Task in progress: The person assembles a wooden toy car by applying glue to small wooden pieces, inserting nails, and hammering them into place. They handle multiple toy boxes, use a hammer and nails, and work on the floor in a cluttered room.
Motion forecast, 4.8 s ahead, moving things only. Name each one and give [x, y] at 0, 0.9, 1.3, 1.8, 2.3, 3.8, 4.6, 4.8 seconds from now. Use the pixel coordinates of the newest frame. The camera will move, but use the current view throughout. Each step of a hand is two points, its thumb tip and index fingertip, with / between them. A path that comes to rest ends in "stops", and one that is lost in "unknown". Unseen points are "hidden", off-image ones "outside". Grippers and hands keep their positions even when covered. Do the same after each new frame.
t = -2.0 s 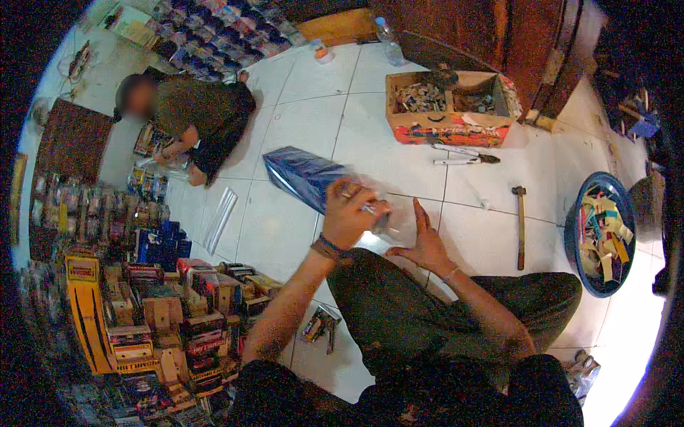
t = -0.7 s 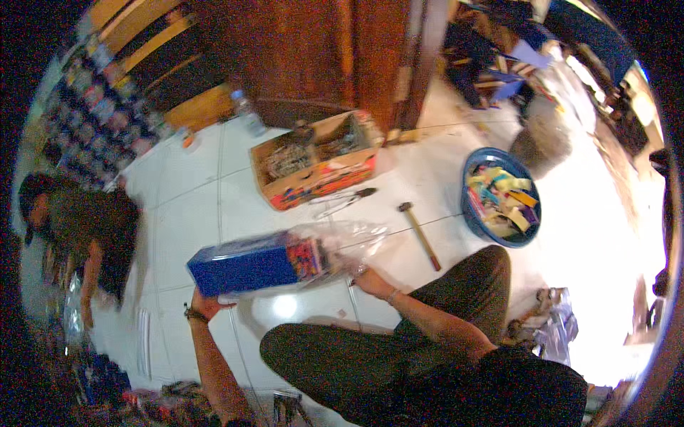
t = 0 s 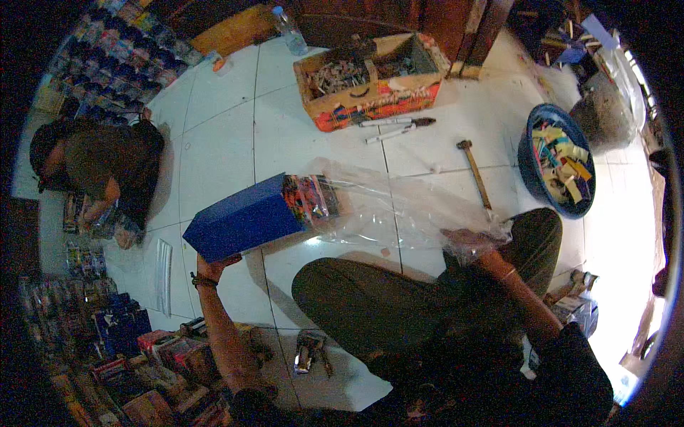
blue wooden toy truck with colorful cab: [260, 216] [244, 226] [246, 229] [269, 212] [264, 218] [297, 240] stops
clear plastic bag: [395, 211] [448, 216] [443, 228] [434, 240] [456, 216] stops
left hand: [230, 251]/[221, 233] [201, 260]/[214, 252] [194, 270]/[210, 261] [276, 220]/[252, 171] [291, 225]/[284, 168] [314, 281]/[287, 255] [311, 275]/[293, 260] [312, 274]/[293, 261]
right hand: [456, 239]/[445, 228] [545, 166]/[539, 147] [430, 289]/[421, 261] [422, 285]/[414, 270] [452, 197]/[446, 177] [340, 268]/[334, 183] stops

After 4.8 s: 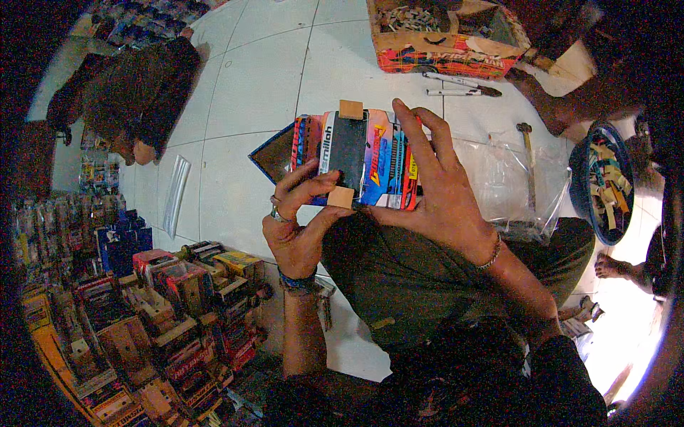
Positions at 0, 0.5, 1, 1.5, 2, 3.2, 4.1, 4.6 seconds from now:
blue wooden toy truck with colorful cab: [342, 158] [343, 158] [345, 157] [321, 158] [333, 162] stops
small white glue bottle: [495, 138] [495, 138] [495, 138] [495, 138] [495, 138] [486, 208] [459, 217] [459, 215]
left hand: [347, 207]/[330, 185] [348, 208]/[330, 185] [359, 211]/[326, 185] [371, 202]/[283, 187] [369, 206]/[285, 189] [394, 206]/[307, 185] [398, 207]/[306, 182] [400, 207]/[306, 184]
right hand: [379, 205]/[402, 105] [379, 204]/[402, 105] [373, 206]/[419, 99] [365, 210]/[382, 115] [505, 155]/[509, 142] [482, 222]/[485, 197] [459, 222]/[464, 201] [450, 224]/[462, 199]

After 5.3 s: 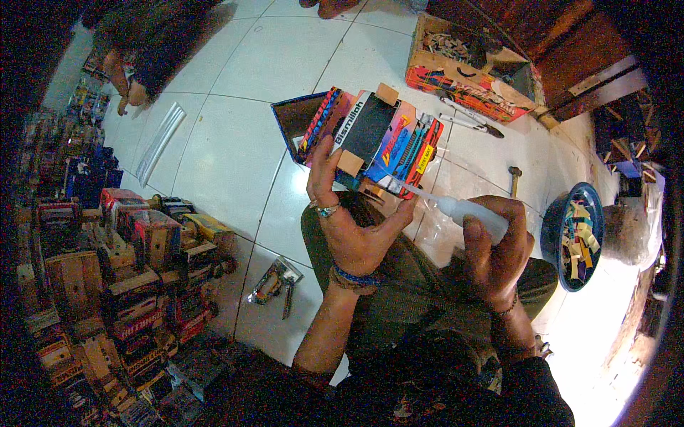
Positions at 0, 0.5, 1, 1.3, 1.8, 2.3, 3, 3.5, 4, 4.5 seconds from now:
small white glue bottle: [471, 216] [470, 218] [469, 218] [469, 218] [467, 218] [472, 203] [493, 152] [494, 157] [484, 146] [485, 143]

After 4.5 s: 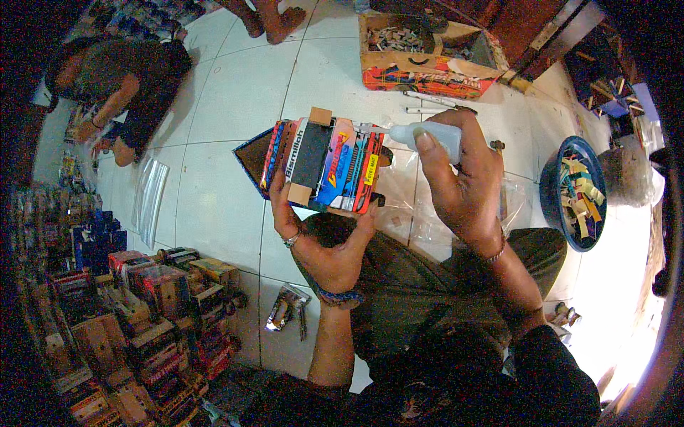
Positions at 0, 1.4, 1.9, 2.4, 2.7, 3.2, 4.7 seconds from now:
blue wooden toy truck with colorful cab: [317, 162] [306, 168] [307, 171] [313, 167] [322, 165] [325, 164] [331, 163]
small white glue bottle: [427, 138] [349, 79] [336, 86] [333, 88] [344, 76] [423, 158] [415, 162]
right hand: [416, 138]/[431, 127] [317, 104]/[333, 107] [316, 121]/[334, 117] [316, 121]/[330, 120] [318, 93]/[339, 83] [413, 168]/[425, 149] [404, 163]/[415, 152]

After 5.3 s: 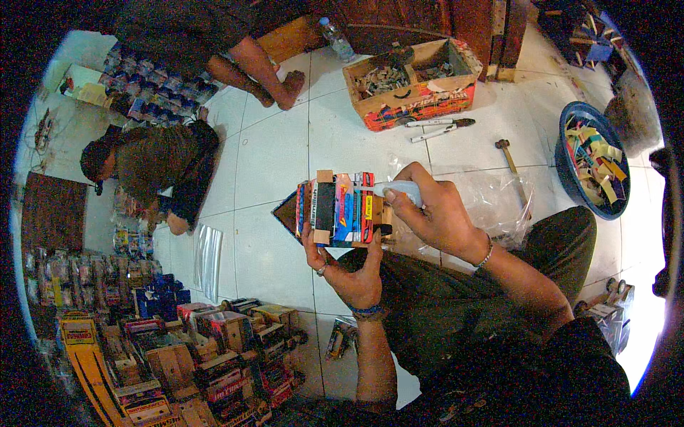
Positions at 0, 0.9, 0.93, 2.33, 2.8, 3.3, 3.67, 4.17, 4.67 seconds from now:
blue wooden toy truck with colorful cab: [333, 208] [334, 211] [333, 212] [279, 183] [229, 224] [235, 226] stops
clear plastic bag: [476, 206] [476, 206] [476, 206] [476, 206] [476, 206] [476, 206] [473, 203] [171, 189] [147, 192]
small white glue bottle: [399, 192] [444, 198] [448, 197] [530, 196] [527, 201] [540, 213] [546, 205] [555, 215] [546, 156]
left hand: [376, 236]/[313, 232] [383, 233]/[306, 229] [384, 233]/[306, 228] [306, 198]/[282, 188] [252, 231]/[239, 222] [298, 229]/[283, 232] [414, 206]/[418, 200] [154, 202]/[157, 202] [155, 206]/[164, 210]
right hand: [392, 196]/[400, 185] [431, 198]/[439, 188] [434, 198]/[442, 188] [524, 198]/[527, 188] [527, 213]/[528, 196] [537, 218]/[538, 201] [538, 211]/[537, 195] [541, 219]/[543, 211] [541, 162]/[541, 158]

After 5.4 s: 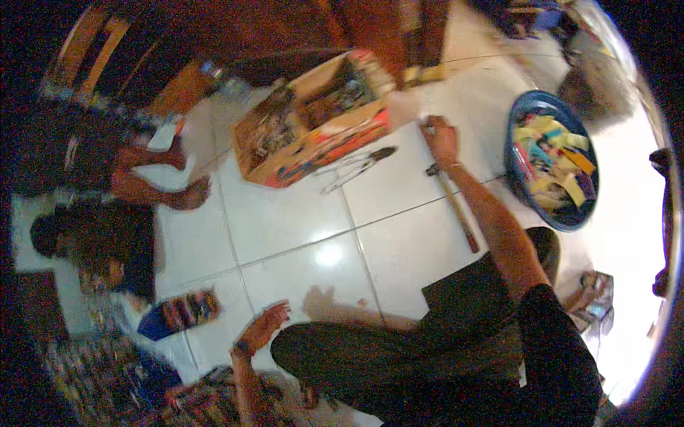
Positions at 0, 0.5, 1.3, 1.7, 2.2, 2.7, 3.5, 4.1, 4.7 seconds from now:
small white glue bottle: [429, 126] [414, 122] [412, 112] stops
dark blue wooden toy bus: [581, 338] [581, 338] [585, 358] [594, 363] [410, 359] [373, 332] [386, 346] [412, 406] [389, 378]
blue BISMILLAH sticker: hidden hidden hidden hidden hidden hidden [576, 167] [572, 207] [387, 380]
left hand: [281, 315]/[285, 303] [307, 317]/[303, 313] [345, 284]/[339, 281] [429, 310]/[435, 284] [349, 344]/[306, 295] [358, 375]/[275, 385] [423, 368]/[337, 382] [450, 419]/[419, 421] [346, 400]/[343, 390]
right hand: [423, 127]/[428, 120] [412, 137]/[420, 127] [562, 383]/[600, 338] [580, 368]/[609, 296] [474, 366]/[413, 328] [550, 151]/[551, 148] [603, 169]/[592, 166] [609, 232]/[598, 227] [445, 369]/[465, 334]

